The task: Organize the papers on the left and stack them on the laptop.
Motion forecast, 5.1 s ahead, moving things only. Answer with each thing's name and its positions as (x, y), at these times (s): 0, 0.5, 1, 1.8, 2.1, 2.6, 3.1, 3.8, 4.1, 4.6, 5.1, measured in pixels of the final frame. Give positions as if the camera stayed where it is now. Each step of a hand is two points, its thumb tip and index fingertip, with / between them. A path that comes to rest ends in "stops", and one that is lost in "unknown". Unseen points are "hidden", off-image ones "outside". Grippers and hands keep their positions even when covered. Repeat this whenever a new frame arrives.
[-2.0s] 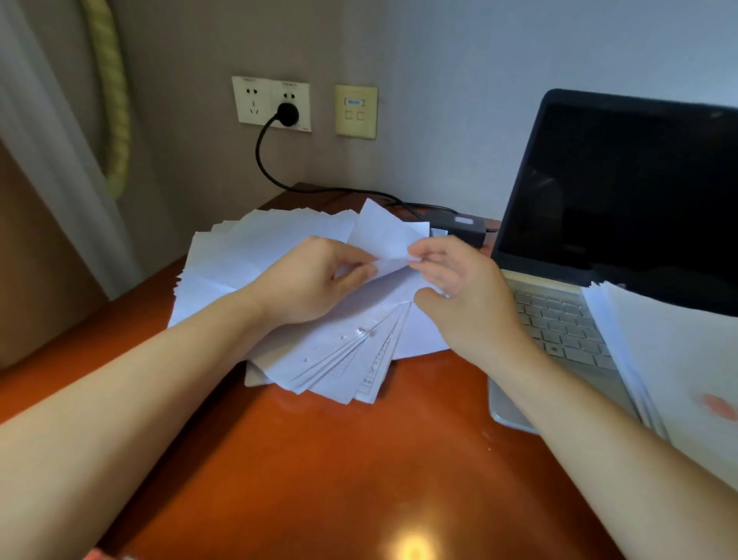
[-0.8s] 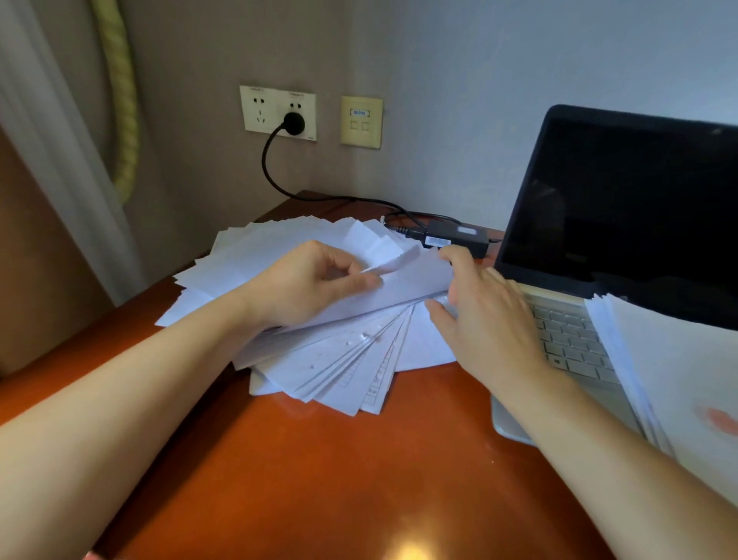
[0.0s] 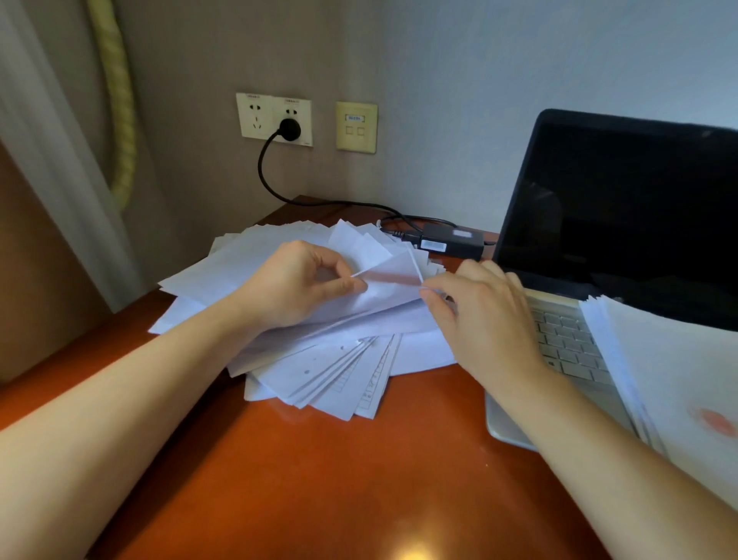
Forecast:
sheaf of blank white papers: (317, 272) (347, 262) (387, 212) (400, 274) (415, 202) (417, 197) (416, 205) (507, 251) (651, 334) (679, 424) (688, 385)
left hand: (363, 284)/(361, 291) (364, 288)/(361, 183) (327, 238)/(328, 246) (341, 262)/(350, 244) (337, 215)/(329, 172) (320, 194)/(307, 143) (321, 204)/(324, 171) (426, 236)/(443, 227) (594, 302)/(597, 340) (662, 407)/(630, 436) (490, 328)/(460, 332)
right hand: (428, 288)/(425, 285) (414, 269)/(464, 231) (449, 242)/(502, 172) (450, 274)/(456, 248) (466, 224)/(493, 188) (452, 219)/(506, 159) (461, 232)/(484, 186) (607, 252)/(600, 228) outside outside (733, 414)/(721, 386)

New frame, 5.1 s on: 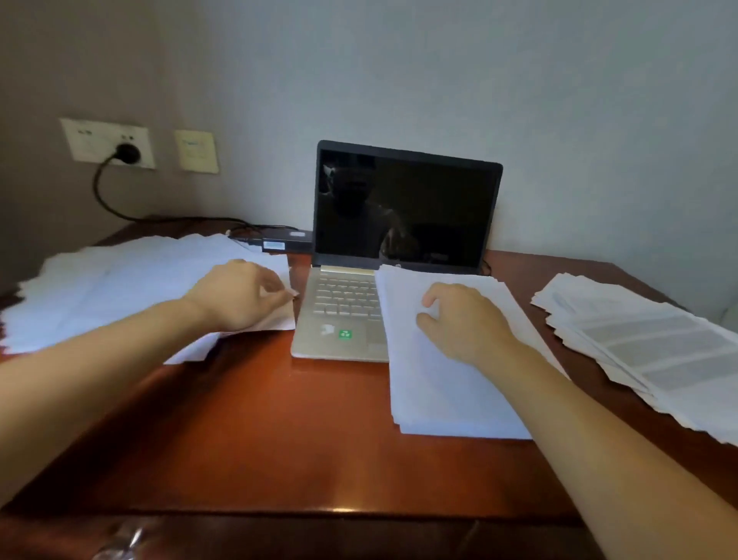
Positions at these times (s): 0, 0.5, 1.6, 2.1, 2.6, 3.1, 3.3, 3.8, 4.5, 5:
sheaf of papers with printed table: (167, 283) (167, 283) (160, 264) (142, 282) (152, 282) (152, 278) (158, 276) (147, 278) (149, 276) (156, 278)
left hand: (294, 290)/(281, 299) (218, 316)/(223, 281) (155, 254)/(184, 249) (207, 304)/(195, 303) (204, 288)/(194, 300) (194, 282)/(185, 268) (189, 281)/(203, 284) (203, 288)/(193, 292) (196, 284)/(191, 287) (206, 298)/(211, 286)
right hand: (422, 311)/(423, 299) (247, 317)/(238, 288) (215, 298)/(215, 290) (233, 301)/(220, 290) (266, 270)/(268, 255) (259, 287)/(247, 283) (253, 276)/(260, 290) (246, 265)/(245, 264) (238, 307)/(235, 299) (238, 265)/(250, 252)

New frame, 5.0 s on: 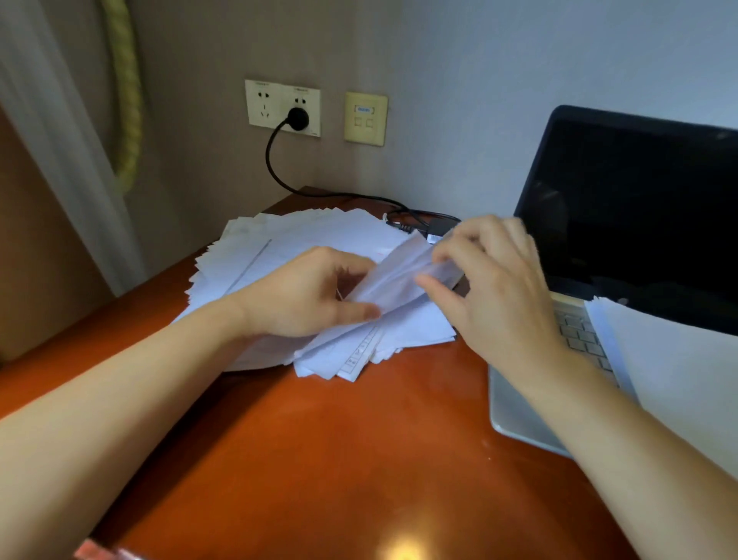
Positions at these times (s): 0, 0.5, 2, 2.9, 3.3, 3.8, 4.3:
sheaf of papers with printed table: (329, 275) (378, 286) (438, 157) outside outside (676, 358) (676, 358)
sheaf of blank white papers: hidden (292, 261) (292, 261) (292, 261) (292, 261) (292, 261) (320, 263)
left hand: (381, 311)/(387, 295) (372, 258)/(399, 251) (344, 216)/(341, 180) (687, 408)/(661, 443) (670, 405)/(634, 407) (415, 323)/(387, 275) (406, 292)/(376, 266)
right hand: (426, 274)/(446, 261) (417, 295)/(403, 274) (497, 204)/(511, 177) outside outside (548, 346)/(534, 344) (421, 314)/(403, 297)

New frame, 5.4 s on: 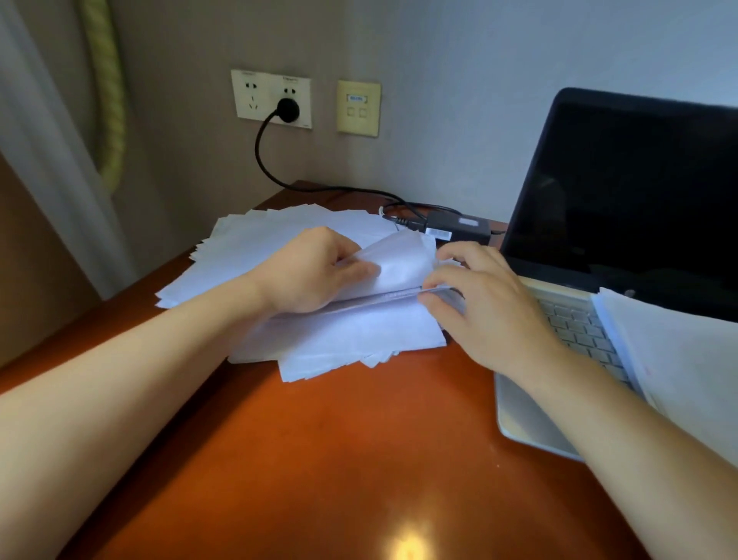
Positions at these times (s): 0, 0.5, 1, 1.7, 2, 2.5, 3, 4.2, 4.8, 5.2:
sheaf of blank white papers: (300, 256) (311, 260) (316, 261) (315, 262) (317, 262) (313, 261) (314, 264) (366, 280) (418, 195) (425, 183)
left hand: (374, 265)/(328, 278) (380, 267)/(358, 292) (386, 274)/(387, 285) (381, 283)/(376, 277) (396, 299)/(399, 300) (383, 279)/(371, 279) (380, 289)/(399, 294) (349, 231)/(346, 208) (335, 180)/(345, 178) (352, 188)/(339, 140)
right hand: (425, 295)/(422, 286) (428, 281)/(428, 292) (447, 276)/(443, 259) (438, 308)/(452, 335) (432, 286)/(441, 307) (428, 315)/(409, 301) (426, 296)/(424, 303) (442, 265)/(409, 229) (503, 198)/(496, 226) (481, 201)/(504, 162)

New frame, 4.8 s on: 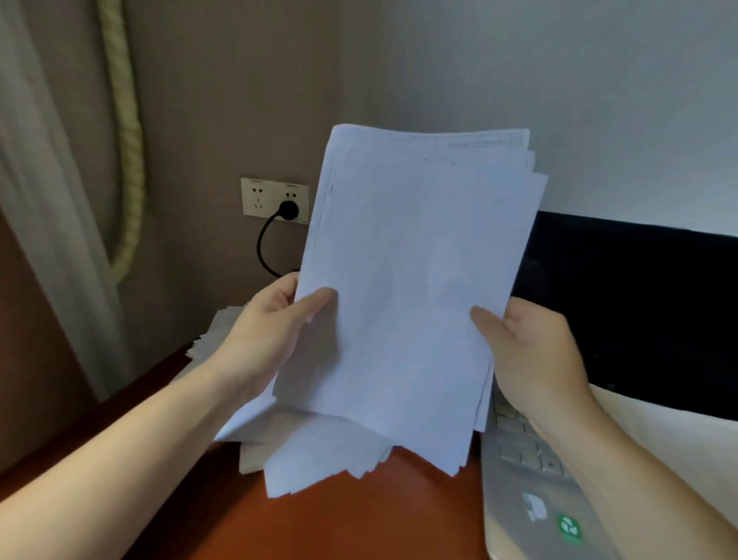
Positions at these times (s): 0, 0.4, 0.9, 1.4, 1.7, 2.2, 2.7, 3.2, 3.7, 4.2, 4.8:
sheaf of blank white papers: (404, 294) (407, 284) (401, 292) (470, 374) (730, 519) outside (656, 482) stops
sheaf of blank white papers: (254, 404) (254, 404) (254, 404) (254, 404) (254, 404) (254, 404) (254, 404) (254, 404) (315, 377) (315, 360) (302, 349)
left hand: (326, 291)/(335, 286) (340, 301)/(330, 260) (330, 308)/(332, 267) (372, 342)/(394, 337) (549, 434)/(571, 444) outside (550, 451)/(530, 460) (382, 451)/(382, 397) (388, 425)/(398, 401) (367, 362)/(348, 393) (344, 376)/(360, 379)
right hand: (476, 307)/(473, 330) (456, 311)/(473, 279) (456, 334)/(455, 301) (540, 380)/(525, 352) outside outside outside (431, 467)/(419, 416) (429, 389)/(418, 391) (461, 361)/(443, 326) (414, 406)/(397, 401)

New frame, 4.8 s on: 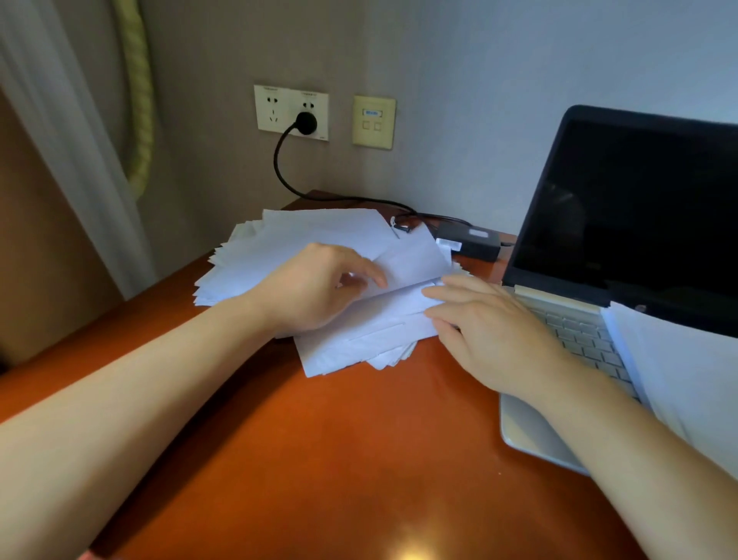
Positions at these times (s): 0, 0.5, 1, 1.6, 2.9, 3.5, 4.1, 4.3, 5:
sheaf of blank white papers: (323, 256) (333, 261) (337, 264) (335, 265) (335, 266) (340, 264) (359, 261) (370, 264) (417, 263)
left hand: (365, 283)/(381, 287) (368, 294)/(373, 291) (372, 300)/(371, 297) (373, 299)/(378, 302) (386, 304)/(396, 301) (376, 280)/(368, 284) (387, 286)/(394, 197) (389, 257)/(382, 197) (330, 222)/(337, 236)
right hand: (435, 313)/(417, 310) (476, 295)/(459, 285) (459, 299)/(460, 306) (436, 306)/(448, 314) (428, 299)/(440, 308) (418, 334)/(425, 332) (432, 256)/(455, 229) (371, 298)/(396, 268) (487, 235)/(470, 235)

